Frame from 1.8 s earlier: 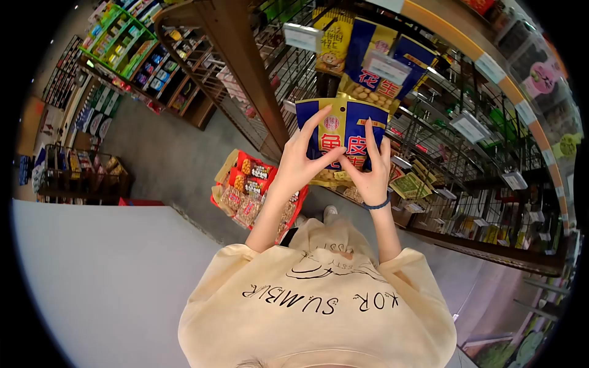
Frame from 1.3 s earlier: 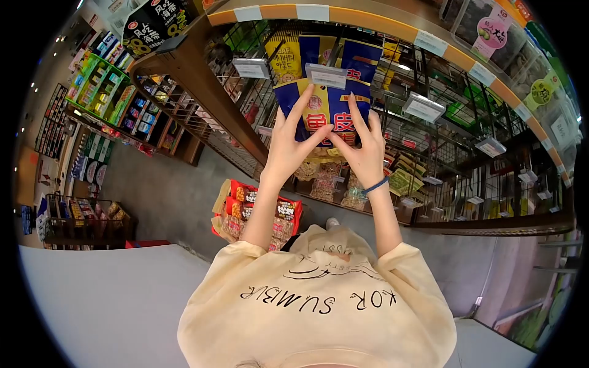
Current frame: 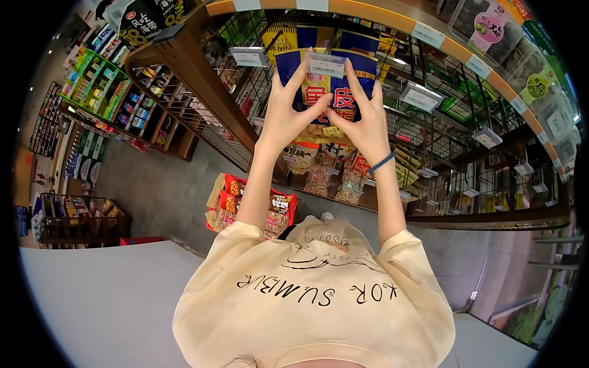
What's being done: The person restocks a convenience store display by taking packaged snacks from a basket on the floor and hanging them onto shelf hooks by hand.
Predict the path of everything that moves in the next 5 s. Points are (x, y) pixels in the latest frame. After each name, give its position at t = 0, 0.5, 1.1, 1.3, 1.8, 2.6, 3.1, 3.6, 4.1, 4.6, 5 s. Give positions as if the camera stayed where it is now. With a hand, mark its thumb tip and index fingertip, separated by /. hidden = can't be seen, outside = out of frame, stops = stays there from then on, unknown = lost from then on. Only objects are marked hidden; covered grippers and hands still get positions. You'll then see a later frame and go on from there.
blue and gold peanut bag: (327, 97) (327, 94) (329, 90) (330, 87) (334, 75) (337, 77) (331, 80) stops
left hand: (330, 100)/(310, 59) (330, 95)/(316, 51) (333, 91)/(317, 47) (329, 88)/(314, 50) (329, 80)/(319, 50) (330, 82)/(309, 45) (311, 152)/(294, 127) (290, 235)/(278, 222) (267, 246)/(255, 247) (264, 244)/(256, 248) (265, 241)/(257, 249)
right hand: (326, 109)/(347, 63) (325, 105)/(348, 58) (326, 100)/(350, 55) (327, 96)/(350, 55) (329, 86)/(355, 48) (332, 89)/(366, 54) (330, 144)/(352, 118) (319, 218)/(317, 199) (311, 231)/(314, 228) (276, 236)/(277, 230) (269, 242)/(274, 231)

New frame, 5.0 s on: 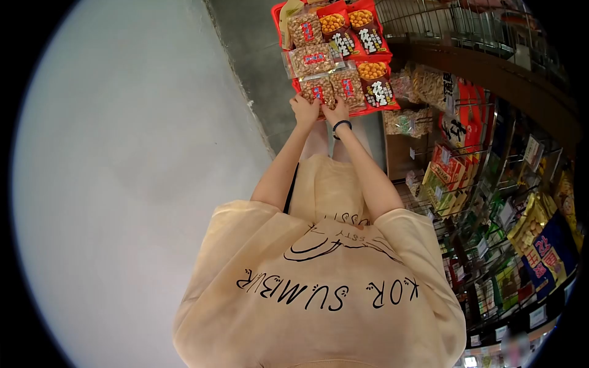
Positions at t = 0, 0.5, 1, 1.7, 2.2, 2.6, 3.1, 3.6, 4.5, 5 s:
clear peanut bag with red label: (317, 92) (321, 103) (350, 114) (438, 262) (456, 318) (471, 331) (482, 333) (491, 328) (501, 310) (522, 290)
left hand: (318, 98)/(298, 91) (315, 99)/(300, 99) (344, 100)/(331, 80) (431, 240)/(456, 237) (462, 296)/(473, 307) (482, 309)/(492, 317) (494, 310)/(503, 317) (502, 314)/(509, 312) (503, 300)/(519, 296) (511, 281)/(533, 282)
right hand: (321, 105)/(335, 97) (322, 108)/(335, 112) (344, 114)/(359, 111) (420, 227)/(442, 230) (446, 286)/(469, 293) (466, 309)/(486, 318) (478, 316)/(494, 330) (487, 315)/(502, 327) (496, 303)/(510, 319) (510, 285)/(523, 303)

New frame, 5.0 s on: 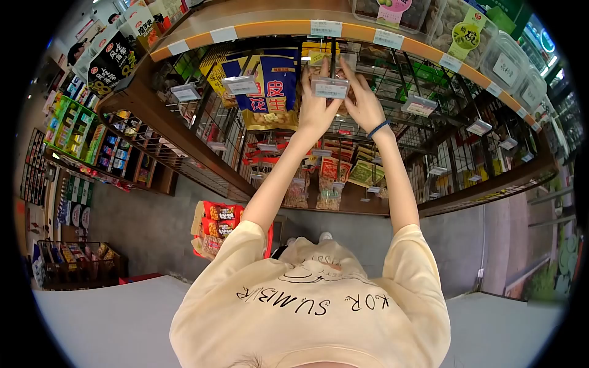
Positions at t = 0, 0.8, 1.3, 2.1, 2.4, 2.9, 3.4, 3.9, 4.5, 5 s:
clear peanut bag with red label: (329, 78) (331, 61) stops
clear peanut bag with red label: (228, 250) (228, 250) (228, 250) (228, 250) (228, 250) (228, 250) (227, 250) (231, 249) (244, 239) (268, 225)
left hand: (343, 94)/(325, 63) (340, 75)/(326, 45) (343, 104)/(326, 85) (268, 249)/(272, 246) (259, 258)/(262, 256) (225, 269)/(227, 271) (220, 260)/(222, 263) (231, 264)/(228, 261) (239, 249)/(231, 243) (260, 224)/(247, 210)
right hand: (345, 95)/(342, 61) (343, 75)/(341, 45) (342, 85)/(340, 62) (284, 245)/(278, 238) (268, 253)/(265, 250) (245, 253)/(248, 257) (235, 245)/(242, 247) (235, 245)/(241, 246) (254, 232)/(257, 227) (280, 219)/(280, 213)

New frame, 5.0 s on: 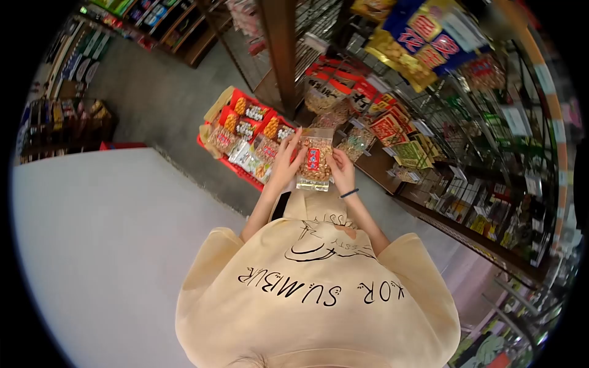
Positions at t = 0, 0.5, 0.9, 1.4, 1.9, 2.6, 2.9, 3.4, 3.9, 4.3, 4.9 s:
clear peanut bag with red label: (315, 158) (387, 171) (442, 173) (476, 149) (480, 135) (482, 129) (482, 129) (478, 130) (478, 120) (481, 103) (484, 83)
left hand: (307, 152)/(299, 129) (389, 173)/(387, 133) (440, 165)/(454, 131) (477, 143)/(493, 106) (478, 127)/(483, 90) (491, 127)/(505, 95) (492, 123)/(513, 95) (488, 130)/(489, 100) (491, 123)/(489, 94) (488, 109)/(494, 78) (488, 96)/(490, 67)
right hand: (327, 156)/(329, 149) (397, 178)/(408, 159) (451, 175)/(471, 158) (489, 153)/(510, 141) (496, 147)/(519, 136) (502, 137)/(518, 119) (504, 137)/(520, 118) (500, 140)/(518, 123) (500, 130)/(516, 112) (496, 111)/(513, 98) (500, 95)/(511, 80)

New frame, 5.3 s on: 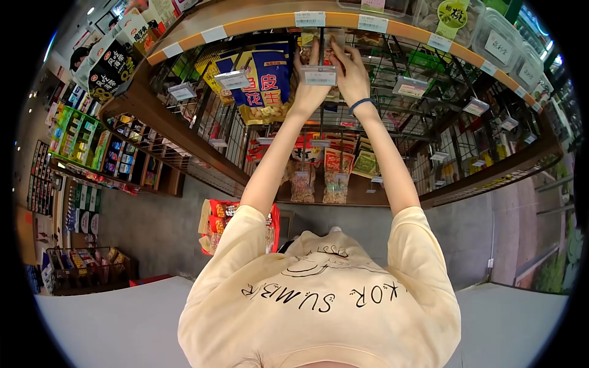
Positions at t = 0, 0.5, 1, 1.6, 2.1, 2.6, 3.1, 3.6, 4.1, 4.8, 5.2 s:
clear peanut bag with red label: hidden hidden (258, 234) (258, 234) (258, 234) (259, 234) (255, 235) (251, 243) (243, 247) (235, 232) (265, 203)
left hand: (334, 73)/(332, 59) (336, 70)/(331, 51) (344, 119)/(328, 93) (284, 245)/(274, 238) (265, 252)/(260, 253) (247, 244)/(242, 243) (245, 239)/(244, 240) (236, 245)/(238, 247) (223, 249)/(224, 249) (209, 215)/(204, 208) (249, 181)/(247, 169)
right hand: (335, 59)/(332, 43) (337, 61)/(332, 43) (335, 91)/(348, 73) (300, 228)/(293, 220) (280, 232)/(281, 233) (276, 233)/(278, 233) (272, 236)/(275, 236) (269, 244)/(272, 244) (263, 251)/(258, 235) (242, 236)/(233, 207) (272, 207)/(271, 175)

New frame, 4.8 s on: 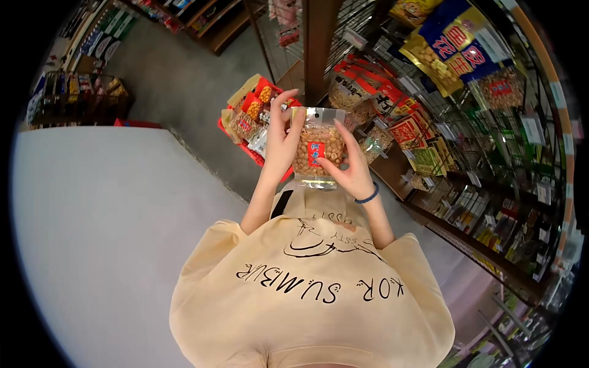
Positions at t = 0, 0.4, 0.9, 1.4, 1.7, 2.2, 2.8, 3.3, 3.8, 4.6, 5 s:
clear peanut bag with red label: (318, 150) (394, 156) (472, 167) (498, 154) (502, 147) (507, 141) (506, 138) (501, 141) (501, 130) (514, 99) (514, 95)
left hand: (299, 110)/(295, 95) (396, 122)/(401, 107) (464, 163)/(486, 135) (492, 147)/(515, 121) (495, 139)/(515, 113) (505, 134)/(521, 106) (509, 136)/(516, 109) (507, 137)/(518, 104) (506, 130)/(504, 103) (497, 106)/(499, 89) (492, 104)/(511, 78)
right hand: (320, 159)/(335, 121) (389, 162)/(416, 134) (464, 167)/(488, 150) (503, 152)/(519, 142) (507, 149)/(522, 138) (517, 141)/(526, 131) (517, 138)/(529, 126) (515, 137)/(523, 123) (511, 128)/(520, 115) (517, 108)/(531, 98) (518, 107)/(531, 96)

